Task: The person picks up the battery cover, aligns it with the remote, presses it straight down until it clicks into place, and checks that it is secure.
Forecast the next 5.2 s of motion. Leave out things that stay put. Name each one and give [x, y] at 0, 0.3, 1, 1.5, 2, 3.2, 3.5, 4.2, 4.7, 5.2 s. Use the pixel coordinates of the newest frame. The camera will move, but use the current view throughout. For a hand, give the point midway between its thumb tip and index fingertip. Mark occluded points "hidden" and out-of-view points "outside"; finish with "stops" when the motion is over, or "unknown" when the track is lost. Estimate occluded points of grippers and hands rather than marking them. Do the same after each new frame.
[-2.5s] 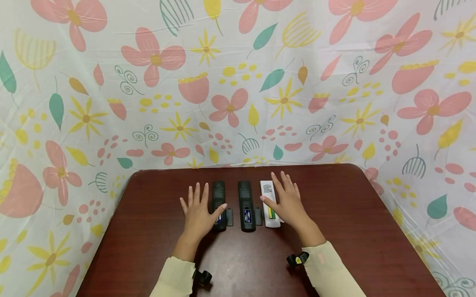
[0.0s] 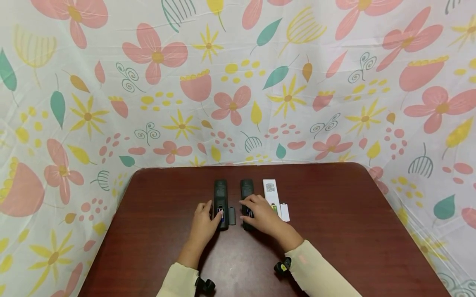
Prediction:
black remote control: [221, 204] [221, 204] [221, 203] [221, 203] [221, 203] [223, 204] [223, 204] [226, 204] [230, 202] [232, 199]
black battery cover: [232, 216] [232, 216] [232, 216] [232, 215] [232, 215] [233, 214] [233, 212] [235, 209] [238, 208] [242, 207]
left hand: [224, 206] [224, 208] [226, 210] [228, 210] [229, 213] [226, 208] [227, 209] [229, 208] [233, 206] [235, 208]
right hand: [248, 210] [244, 212] [239, 214] [238, 214] [238, 215] [239, 214] [239, 213] [241, 210] [245, 207] [249, 207]

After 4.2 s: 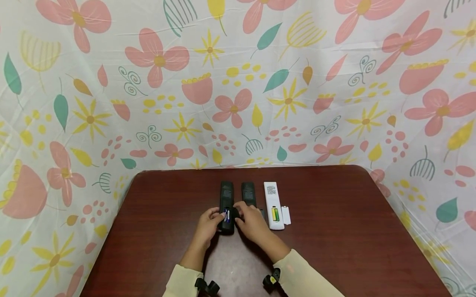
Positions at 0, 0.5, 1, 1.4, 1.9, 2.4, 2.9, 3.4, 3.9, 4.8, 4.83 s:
black remote control: [227, 207] [230, 205] [232, 202] [234, 200] stops
black battery cover: [236, 212] [239, 210] [243, 209] [246, 209] [247, 206] [244, 206] [240, 208] stops
left hand: [230, 211] [234, 209] [236, 210] [238, 211] stops
right hand: [242, 212] [246, 210] [250, 209] [252, 209] [254, 205] [251, 203] [248, 204] [246, 205] stops

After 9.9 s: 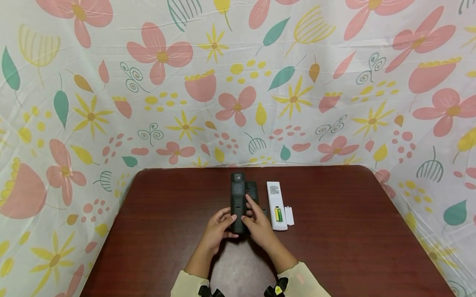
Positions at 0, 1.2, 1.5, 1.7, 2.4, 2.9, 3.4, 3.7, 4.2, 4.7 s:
black remote control: [238, 202] [233, 202] [231, 202] [230, 202] [226, 204] [225, 205] stops
black battery cover: [238, 214] [233, 213] [232, 213] [230, 213] [227, 215] [225, 215] stops
left hand: [244, 212] [238, 211] [237, 210] [235, 211] [231, 211] [228, 211] [226, 211] stops
right hand: [252, 205] [246, 210] [244, 211] [243, 211] [240, 213] [237, 214] [235, 215] [234, 217] stops

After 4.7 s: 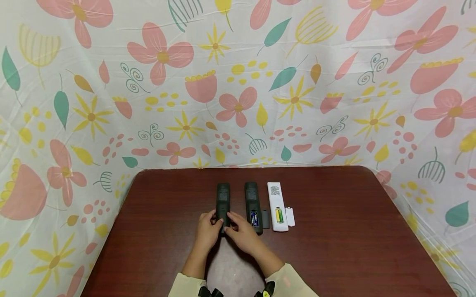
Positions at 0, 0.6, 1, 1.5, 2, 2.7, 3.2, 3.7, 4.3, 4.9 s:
left hand: [227, 215] [226, 215] [226, 215] [226, 215] [225, 214] [228, 211] [234, 211] [240, 213] [245, 216] [250, 219]
right hand: [233, 220] [233, 221] [233, 221] [233, 221] [234, 221] [238, 220] [244, 218] [251, 217] [261, 216] [267, 214]

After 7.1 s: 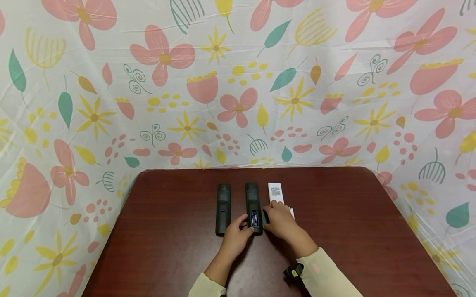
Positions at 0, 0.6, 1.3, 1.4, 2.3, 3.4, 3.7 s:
black remote control: [254, 209] [254, 209] [253, 211] [252, 210] [251, 209] [247, 196] [246, 195]
black battery cover: [266, 217] [265, 218] [264, 217] [264, 217] [262, 215] [260, 202] [261, 200]
left hand: [258, 221] [257, 221] [258, 222] [259, 222] [256, 221] [252, 211] [251, 211]
right hand: [272, 218] [270, 219] [271, 219] [271, 219] [268, 215] [266, 200] [266, 198]

